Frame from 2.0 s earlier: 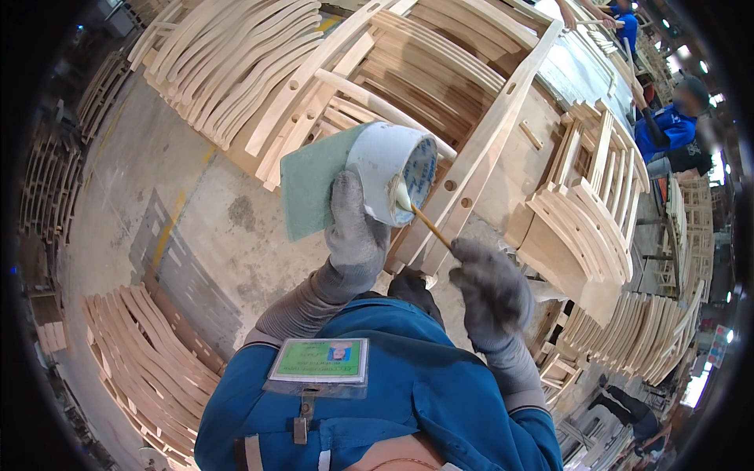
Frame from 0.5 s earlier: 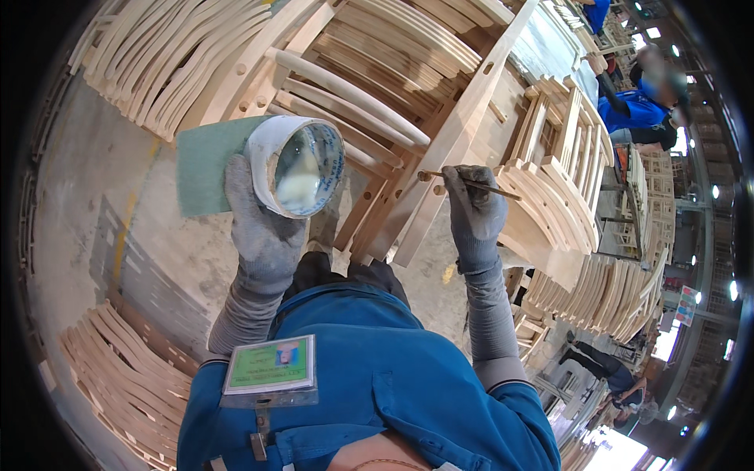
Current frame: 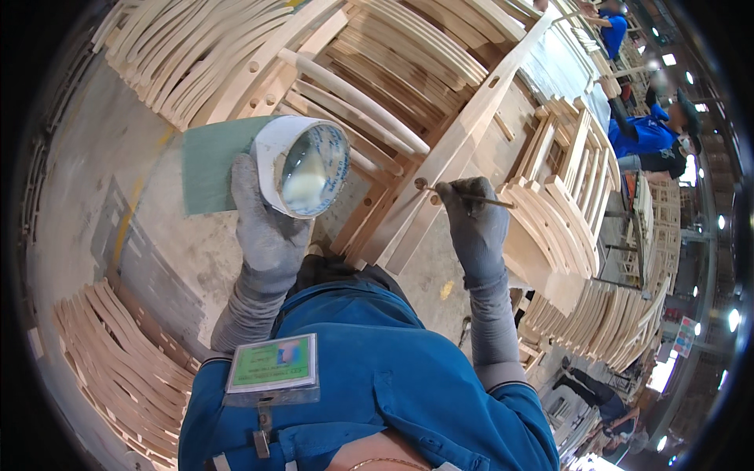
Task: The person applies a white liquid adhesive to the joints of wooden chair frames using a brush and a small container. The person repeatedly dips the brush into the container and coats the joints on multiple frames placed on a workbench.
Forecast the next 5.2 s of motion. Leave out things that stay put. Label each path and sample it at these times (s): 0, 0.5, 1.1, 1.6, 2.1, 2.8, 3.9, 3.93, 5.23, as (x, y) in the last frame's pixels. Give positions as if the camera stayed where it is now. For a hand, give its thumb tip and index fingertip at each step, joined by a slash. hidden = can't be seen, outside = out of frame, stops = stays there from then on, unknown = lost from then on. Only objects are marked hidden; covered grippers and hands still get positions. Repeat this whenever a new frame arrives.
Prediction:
small white round glue container: (302, 166) (365, 176) (268, 103) (139, 118) (140, 120) (158, 87) (233, 7) (237, 10) (218, 33)
thin wooden-handled brush: (468, 197) (482, 238) (344, 173) (292, 23) (259, 33) (236, 13) (289, 16) (296, 9) outside
green sandpaper sheet: (219, 165) (258, 196) (189, 118) (100, 131) (100, 136) (119, 95) (173, 20) (178, 20) (170, 28)
left hand: (232, 171)/(273, 137) (306, 203)/(326, 151) (197, 117)/(250, 89) (125, 125)/(128, 112) (115, 127)/(129, 115) (128, 92)/(156, 71) (182, 19)/outside (189, 19)/(225, 3) (182, 31)/(202, 22)
right hand: (445, 187)/(454, 194) (454, 242)/(471, 230) (337, 187)/(346, 164) (267, 39)/(276, 35) (238, 49)/(249, 48) (217, 34)/(224, 21) (290, 26)/(304, 12) (299, 19)/(312, 7) outside

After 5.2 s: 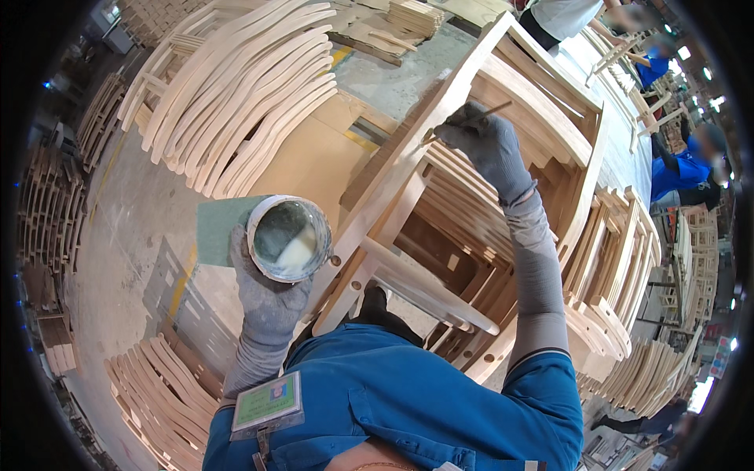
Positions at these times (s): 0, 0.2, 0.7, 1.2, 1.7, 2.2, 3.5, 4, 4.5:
small white round glue container: (289, 239) (298, 235) (326, 246) (323, 274) (342, 237) (299, 215) (202, 219) (171, 230) (165, 252)
thin wooden-handled brush: (469, 120) (485, 110) (437, 299) (399, 357) (479, 296) (605, 258) (560, 304) (524, 354) (518, 348)
green sandpaper sheet: (224, 230) (228, 223) (241, 239) (223, 265) (277, 212) (238, 193) (155, 224) (135, 249) hidden
left hand: (245, 242)/(260, 213) (254, 234)/(268, 205) (258, 248)/(311, 217) (220, 270)/(292, 226) (289, 228)/(332, 210) (251, 205)/(290, 186) (172, 225)/(196, 191) (148, 235)/(168, 203) (168, 262)/(166, 225)
right hand: (447, 132)/(447, 128) (474, 112)/(469, 106) (393, 301)/(419, 280) (390, 377)/(393, 364) (502, 317)/(514, 307) (594, 248)/(595, 253) (557, 299)/(554, 297) (539, 347)/(544, 336) (532, 342)/(536, 331)

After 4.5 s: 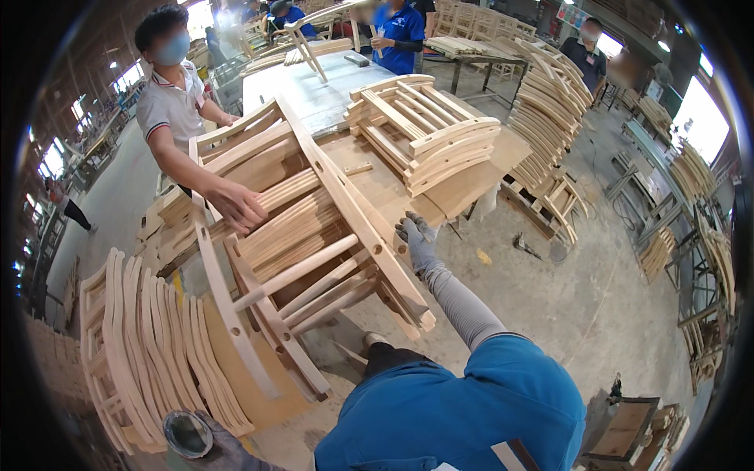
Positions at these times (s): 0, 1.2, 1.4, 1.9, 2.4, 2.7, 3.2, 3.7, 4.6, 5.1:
small white round glue container: (187, 433) (372, 263) (425, 199) (475, 138) (436, 97) (433, 99) (437, 105) (427, 116) (436, 105) (421, 93)
thin wooden-handled brush: (413, 232) (501, 210) (535, 181) (547, 134) (472, 106) (477, 97) (483, 94) (479, 103) (478, 86) (461, 95)
green sandpaper sheet: hidden (350, 288) (405, 209) (444, 133) (413, 104) (404, 102) (417, 103) (409, 110) (415, 105) (405, 103)
left hand: (191, 433)/(175, 420) (395, 253)/(357, 247) (443, 205)/(415, 185) (454, 133)/(461, 127) (421, 98)/(423, 94) (409, 100)/(419, 97) (422, 102)/(424, 101) (414, 111)/(413, 109) (420, 102)/(422, 101) (412, 94)/(408, 96)
right hand: (407, 218)/(405, 213) (496, 209)/(490, 199) (534, 190)/(532, 177) (541, 139)/(544, 131) (476, 114)/(476, 104) (477, 102)/(478, 94) (486, 91)/(485, 91) (474, 107)/(479, 110) (478, 87)/(477, 83) (473, 96)/(473, 94)

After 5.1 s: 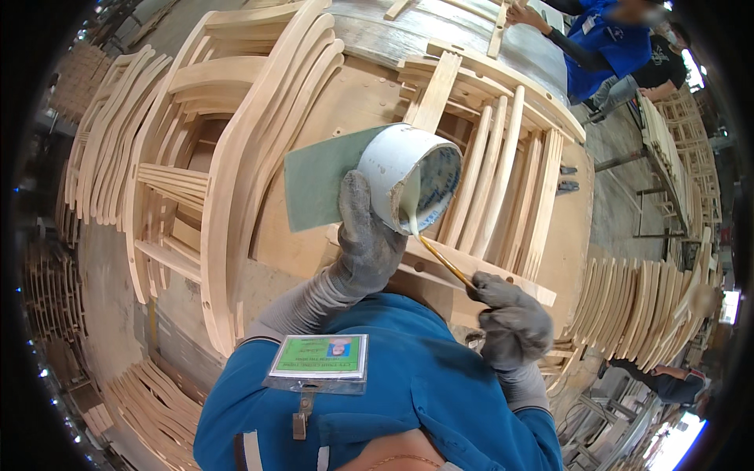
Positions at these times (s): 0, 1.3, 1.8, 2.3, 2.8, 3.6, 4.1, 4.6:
small white round glue container: (410, 178) (381, 119) (377, 113) (407, 110) (376, 127) (355, 107) (336, 118) (335, 115)
thin wooden-handled brush: (471, 285) (569, 79) (576, 83) (532, 133) (464, 206) (482, 81) (494, 36) (482, 27)
green sandpaper sheet: (320, 179) (321, 102) (317, 99) (327, 99) (272, 148) (286, 115) (279, 122) (278, 119)
left hand: (345, 176)/(394, 151) (332, 106)/(365, 98) (335, 109)/(358, 97) (346, 98)/(388, 83) (296, 138)/(356, 95) (301, 112)/(332, 90) (297, 119)/(316, 109) (292, 118)/(315, 105)
right hand: (477, 322)/(488, 319) (557, 72)/(562, 81) (561, 80)/(569, 85) (491, 131)/(505, 111) (453, 227)/(475, 206) (503, 80)/(500, 75) (484, 26)/(487, 34) (468, 24)/(479, 32)

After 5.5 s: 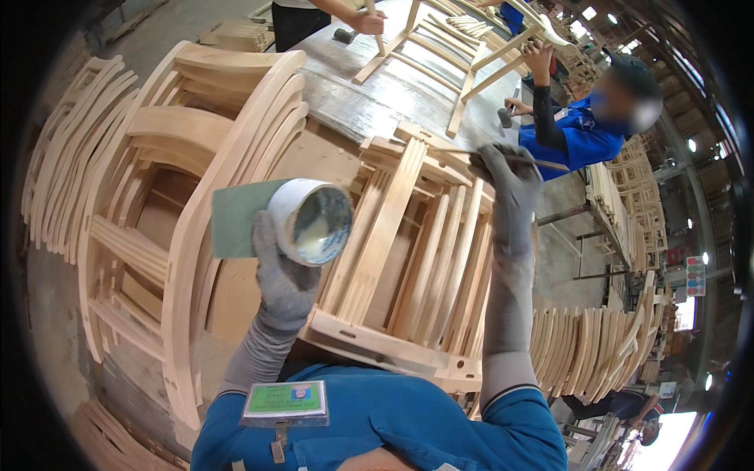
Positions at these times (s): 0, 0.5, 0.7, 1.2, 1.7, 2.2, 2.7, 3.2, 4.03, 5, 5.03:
small white round glue container: (311, 221) (332, 320) (331, 337) (310, 317) (263, 299) (249, 288) (244, 288) (247, 291) (296, 427) (169, 449) (159, 441)
thin wooden-handled brush: (500, 157) (406, 399) (418, 412) (414, 400) (405, 350) (387, 354) (381, 343) (390, 357) outside outside outside
green sandpaper sheet: (242, 218) (242, 337) (231, 344) (229, 316) (198, 289) (185, 277) (182, 273) (184, 273) (243, 393) (138, 416) (128, 407)
left hand: (255, 226)/(283, 201) (259, 335)/(311, 283) (249, 346)/(310, 295) (250, 323)/(283, 280) (212, 293)/(244, 272) (198, 292)/(225, 269) (191, 281)/(223, 262) (209, 298)/(216, 268) (260, 419)/(286, 400) (146, 432)/(160, 429) (136, 423)/(150, 421)
right hand: (492, 150)/(491, 145) (391, 406)/(404, 409) (409, 429)/(422, 432) (423, 409)/(430, 400) (397, 347)/(402, 343) (366, 344)/(373, 344) (357, 336)/(367, 338) (376, 354)/(381, 344) outside outside outside

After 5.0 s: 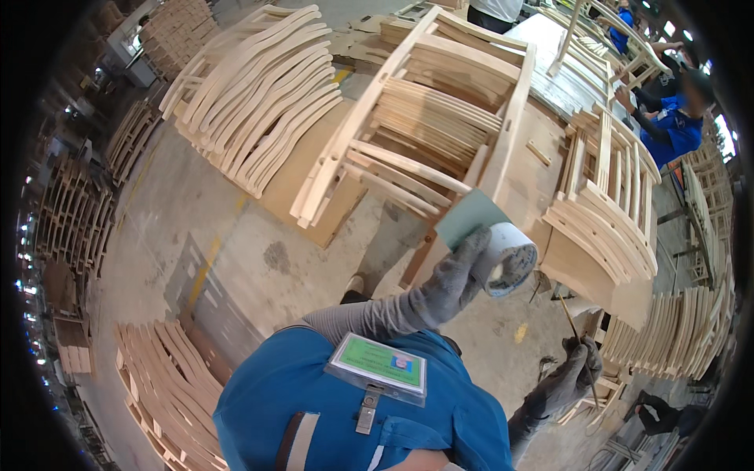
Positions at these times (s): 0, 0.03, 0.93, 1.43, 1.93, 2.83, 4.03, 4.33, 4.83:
small white round glue container: (504, 258) (492, 249) (319, 145) (346, 146) (349, 151) (348, 160) (272, 129) (265, 135) (252, 152)
thin wooden-handled brush: (581, 347) (576, 340) (335, 231) (355, 228) (514, 227) (512, 223) (282, 177) (316, 136) (339, 132)
green sandpaper sheet: (469, 219) (453, 210) (266, 142) (295, 128) (304, 128) (301, 134) (230, 134) (231, 142) (217, 158)
left hand: (481, 235)/(498, 234) (466, 226)/(485, 225) (278, 136)/(326, 127) (301, 124)/(353, 126) (320, 149)/(338, 133) (326, 161)/(327, 138) (234, 129)/(271, 113) (236, 139)/(259, 125) (225, 157)/(242, 143)
right hand: (582, 351)/(583, 344) (579, 346)/(579, 339) (326, 235)/(333, 228) (343, 238)/(366, 231) (511, 218)/(513, 223) (503, 211)/(504, 221) (276, 190)/(285, 174) (321, 133)/(328, 128) (328, 140)/(335, 138)

